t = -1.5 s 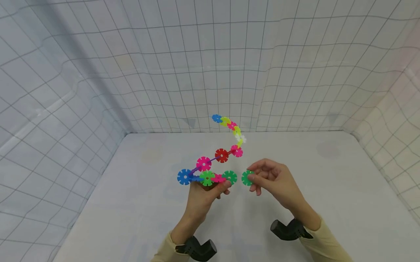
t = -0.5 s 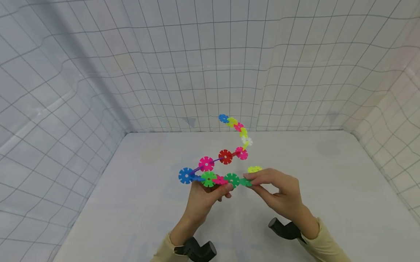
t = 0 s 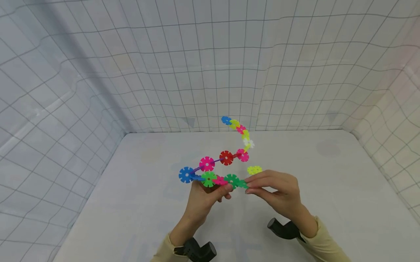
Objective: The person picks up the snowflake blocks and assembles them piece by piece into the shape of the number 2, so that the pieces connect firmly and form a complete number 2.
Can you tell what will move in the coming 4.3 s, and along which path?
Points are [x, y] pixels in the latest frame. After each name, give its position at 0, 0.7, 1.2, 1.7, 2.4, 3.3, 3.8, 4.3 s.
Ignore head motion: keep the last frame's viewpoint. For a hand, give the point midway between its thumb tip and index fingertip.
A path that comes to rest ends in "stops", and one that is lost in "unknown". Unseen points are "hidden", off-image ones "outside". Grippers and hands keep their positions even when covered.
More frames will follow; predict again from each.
multicolored snowflake block chain: [226, 158] [228, 160] [230, 161] [226, 157] [218, 153] [217, 152] [217, 152] [221, 155]
green snowflake block: [242, 184] [242, 188] [243, 188] [243, 182] [236, 177] [235, 175] [235, 175] [237, 179]
yellow snowflake block: [258, 170] [258, 170] [258, 170] [257, 170] [257, 170] [257, 163] [254, 173] [251, 180]
right hand: [242, 191] [243, 192] [242, 192] [244, 181] [250, 171] [249, 161] [247, 171] [246, 180]

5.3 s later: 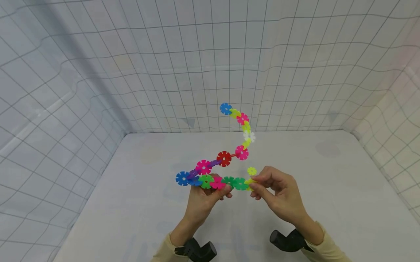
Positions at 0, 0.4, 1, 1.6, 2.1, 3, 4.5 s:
multicolored snowflake block chain: [224, 159] [225, 156] [215, 162] [206, 159] [202, 157] [201, 156] [207, 158]
green snowflake block: [240, 183] [239, 180] [232, 186] [225, 182] [220, 179] [219, 178] [223, 182]
yellow snowflake block: [251, 184] [250, 181] [242, 185] [236, 181] [232, 178] [230, 177] [234, 181]
yellow snowflake block: [252, 171] [252, 171] [252, 171] [252, 171] [251, 172] [252, 177] [247, 182]
left hand: [221, 184] [222, 181] [233, 187] [228, 186] [222, 183] [220, 182] [225, 185]
right hand: [245, 185] [245, 181] [238, 184] [245, 169] [246, 170] [246, 174] [240, 178]

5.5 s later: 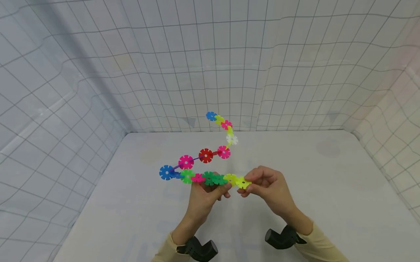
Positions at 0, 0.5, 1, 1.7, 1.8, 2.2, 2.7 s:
left hand: [222, 182] [225, 186] [227, 187] [228, 188] [228, 187] [224, 184] [229, 187]

